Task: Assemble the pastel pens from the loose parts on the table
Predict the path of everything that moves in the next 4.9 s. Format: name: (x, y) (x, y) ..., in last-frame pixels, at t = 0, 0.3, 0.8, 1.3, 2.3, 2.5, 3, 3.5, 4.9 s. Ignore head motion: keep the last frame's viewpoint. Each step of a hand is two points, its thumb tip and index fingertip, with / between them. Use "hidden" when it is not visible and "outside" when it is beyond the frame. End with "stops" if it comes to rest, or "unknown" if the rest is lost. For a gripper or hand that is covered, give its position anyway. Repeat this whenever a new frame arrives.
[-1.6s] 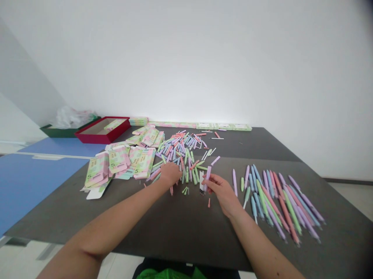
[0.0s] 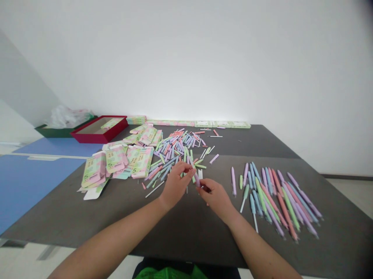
purple pen barrel with refill: (198, 181) (201, 178) (205, 176) (209, 174) (205, 176) (205, 177) (206, 175) (209, 172) (215, 171)
purple pen grip section: hidden hidden hidden hidden hidden (175, 150) (187, 150) (196, 181) (193, 211)
left hand: (194, 170)/(194, 174) (193, 172)/(195, 169) (169, 166)/(171, 165) (155, 154)/(156, 154) (172, 152)/(169, 156) (174, 150)/(176, 156) (184, 147)/(189, 146) (197, 179)/(200, 180) (174, 159)/(174, 161)
right hand: (199, 189)/(194, 187) (201, 187)/(197, 184) (204, 185)/(201, 182) (206, 183)/(203, 179) (205, 184)/(202, 184) (204, 185)/(201, 184) (205, 184)/(202, 181) (208, 181)/(205, 178) (212, 179)/(210, 176)

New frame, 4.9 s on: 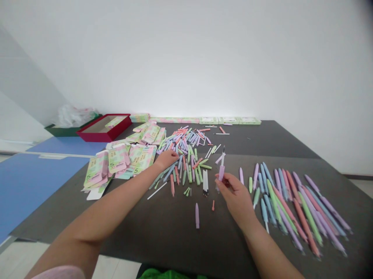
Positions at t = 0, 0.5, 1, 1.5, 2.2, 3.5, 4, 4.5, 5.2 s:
purple pen barrel with refill: (221, 173) (223, 173) (232, 168) (230, 168) (230, 167) (207, 181) stops
left hand: (178, 159)/(177, 160) (166, 156)/(166, 157) (176, 148)/(176, 150) (189, 145)/(190, 146) (209, 145)/(207, 142) (196, 151)/(196, 155) stops
right hand: (218, 182)/(215, 178) (220, 182)/(217, 176) (227, 176)/(225, 172) (225, 177)/(223, 175) (226, 176)/(223, 171) (210, 188)/(205, 191) stops

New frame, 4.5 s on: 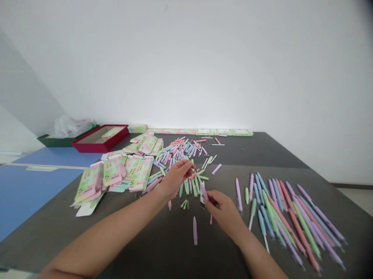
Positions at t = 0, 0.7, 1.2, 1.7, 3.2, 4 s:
purple pen grip section: (195, 231) (195, 231) (195, 231) (195, 231) (179, 168) (191, 181)
left hand: (194, 163)/(194, 168) (193, 162)/(194, 168) (198, 168)/(197, 174) (200, 173)/(200, 173) (179, 167)/(181, 171) (198, 184)/(198, 187)

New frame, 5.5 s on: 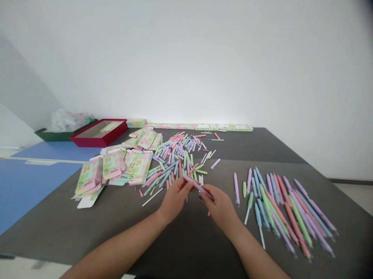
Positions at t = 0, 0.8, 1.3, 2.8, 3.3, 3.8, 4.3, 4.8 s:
purple pen barrel with refill: (205, 192) (208, 205) (205, 214) (194, 239) (243, 200) (230, 204) (213, 209) (213, 209)
purple pen grip section: (191, 181) (194, 185) (193, 188) (192, 197) (239, 186) (234, 188) (229, 191) (229, 191)
left hand: (194, 182)/(198, 184) (195, 185)/(201, 188) (196, 186)/(200, 191) (198, 188)/(201, 191) (202, 195)/(207, 196) (179, 179)/(182, 178) (172, 176)/(176, 175) (170, 176)/(174, 174)
right hand: (202, 194)/(198, 194) (202, 192)/(197, 202) (203, 193)/(198, 204) (208, 209)/(202, 210) (248, 197)/(253, 199) (222, 185)/(223, 187) (203, 187)/(206, 185) (188, 187)/(186, 180)

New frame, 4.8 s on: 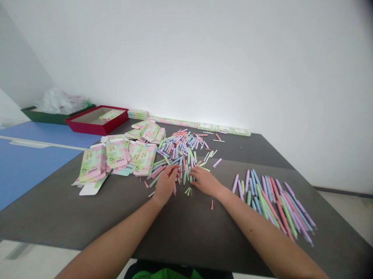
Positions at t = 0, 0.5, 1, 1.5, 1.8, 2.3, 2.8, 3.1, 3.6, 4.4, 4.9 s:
purple pen: (197, 173) (194, 168) (195, 170) (192, 181) (192, 181) (197, 189) (197, 190) (197, 190) (197, 190) (255, 188) (247, 180)
left hand: (178, 169)/(181, 168) (179, 169)/(182, 169) (179, 170)/(181, 169) (190, 177)/(194, 177) (193, 179)/(194, 180) (195, 182)/(196, 184) (196, 183)/(198, 186) (196, 184)/(199, 187) (195, 184)/(198, 186) (201, 189)/(205, 189) (197, 185)/(202, 186)
right hand: (193, 182)/(190, 175) (197, 173)/(199, 172) (197, 173)/(198, 174) (197, 189)/(197, 193) (200, 200)/(196, 190) (202, 205)/(198, 190) (204, 221)/(199, 204) (203, 219)/(198, 207) (203, 220)/(198, 208) (252, 196)/(258, 196) (219, 183)/(221, 180)

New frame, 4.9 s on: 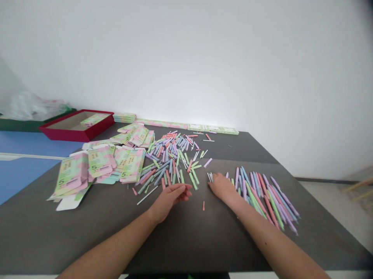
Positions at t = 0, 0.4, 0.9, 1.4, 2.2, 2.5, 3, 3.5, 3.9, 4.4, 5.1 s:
bunch of white ink refills: (210, 178) (194, 184) stops
green pen barrel: hidden hidden hidden (187, 159) (186, 161) (185, 163) (187, 182) (207, 178) (211, 178) (217, 178) (220, 178)
green pen grip section: hidden hidden hidden hidden hidden hidden hidden hidden hidden (183, 153) (199, 174)
left hand: (187, 188)/(192, 188) (187, 188)/(192, 190) (187, 188)/(192, 190) (188, 188)/(193, 193) (186, 186)/(191, 189) (178, 179)/(182, 178) (185, 190)/(186, 183) (178, 181)/(178, 176) (173, 159)/(172, 162) (184, 158)/(180, 163) (201, 183)/(199, 185)
right hand: (210, 183)/(212, 180) (197, 182)/(196, 179) (199, 157)/(197, 159) (187, 154)/(189, 151) unknown

